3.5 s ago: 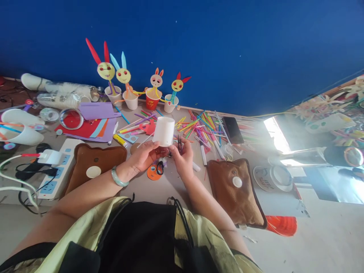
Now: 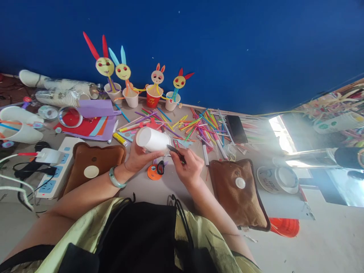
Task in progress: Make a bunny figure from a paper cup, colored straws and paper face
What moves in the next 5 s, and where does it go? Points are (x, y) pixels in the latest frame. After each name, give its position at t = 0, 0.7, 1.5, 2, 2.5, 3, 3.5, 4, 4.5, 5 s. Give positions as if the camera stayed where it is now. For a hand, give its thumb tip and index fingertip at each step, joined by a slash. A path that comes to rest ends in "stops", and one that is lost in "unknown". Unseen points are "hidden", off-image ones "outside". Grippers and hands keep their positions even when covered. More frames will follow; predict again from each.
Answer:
white paper cup: (154, 140) (155, 140) (158, 140) (160, 142) (162, 145) (162, 146) (153, 137) (153, 142) (153, 145) (154, 146)
left hand: (162, 153)/(152, 132) (164, 153)/(158, 141) (158, 149)/(160, 143) (157, 146)/(163, 147) (158, 145)/(161, 153) (157, 143)/(165, 150) (160, 146)/(159, 135) (163, 154)/(152, 133) (164, 157)/(151, 135) (165, 159)/(152, 136)

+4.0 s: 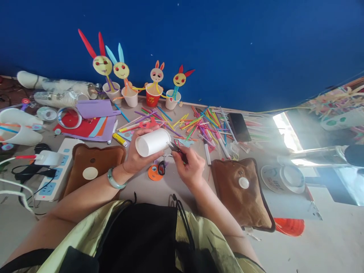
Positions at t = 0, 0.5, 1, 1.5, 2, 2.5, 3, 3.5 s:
left hand: (164, 155)/(152, 133) (165, 158)/(151, 135) (165, 160)/(151, 136) (166, 160)/(152, 136) (166, 162)/(153, 136) (164, 160)/(155, 135) (162, 159)/(156, 138) (157, 156)/(156, 142)

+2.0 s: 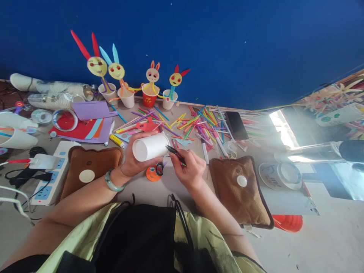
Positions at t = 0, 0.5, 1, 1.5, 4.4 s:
left hand: (163, 162)/(150, 136) (162, 161)/(151, 136) (159, 160)/(153, 138) (154, 157)/(153, 143) unknown
right hand: (172, 153)/(174, 153) (172, 154)/(174, 154) (172, 155)/(174, 155) (172, 155)/(175, 155) (166, 164)/(170, 161)

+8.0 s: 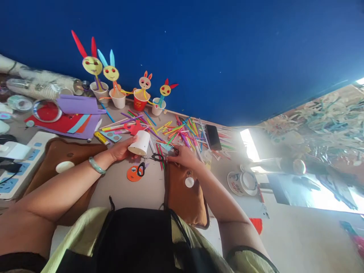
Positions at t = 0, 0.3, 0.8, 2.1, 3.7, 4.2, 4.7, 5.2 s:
dark metal hole punch pliers: (173, 152) (165, 151) (177, 140) (167, 144) (175, 143) (169, 147) stops
left hand: (137, 136)/(144, 146) (135, 136)/(144, 144) (137, 135)/(148, 140) (148, 134)/(149, 149) (135, 131)/(150, 134) (138, 133)/(150, 134) (136, 133)/(150, 135) (135, 138)/(152, 142)
right hand: (166, 158)/(175, 155) (165, 157)/(168, 155) (170, 145)/(176, 143) (152, 145)/(153, 143) (161, 142)/(162, 130) (158, 144)/(159, 133) (159, 143)/(160, 142) (155, 146)/(157, 148)

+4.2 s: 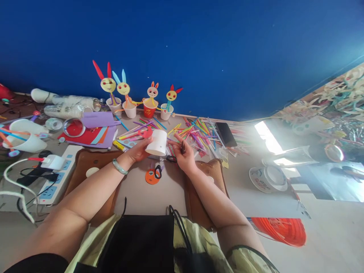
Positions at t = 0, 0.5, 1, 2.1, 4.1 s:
dark metal hole punch pliers: (183, 147) (184, 149) (182, 148) (182, 149) (177, 153)
left hand: (153, 137)/(163, 138) (151, 137)/(163, 138) (151, 141)/(167, 144) (151, 142)/(164, 146) (154, 137)/(163, 139)
right hand: (172, 145)/(172, 135) (173, 145)/(173, 144) (169, 147)/(172, 150) (169, 149)/(169, 151) (172, 150)/(169, 148)

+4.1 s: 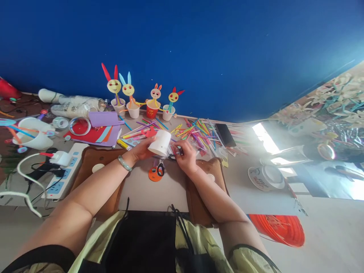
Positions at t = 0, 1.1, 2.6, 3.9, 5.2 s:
dark metal hole punch pliers: (180, 151) hidden (172, 150) (172, 151) (173, 153)
left hand: (158, 136)/(166, 138) (157, 136)/(163, 133) (156, 144)/(165, 130) (157, 143)/(166, 131) (155, 144)/(164, 139)

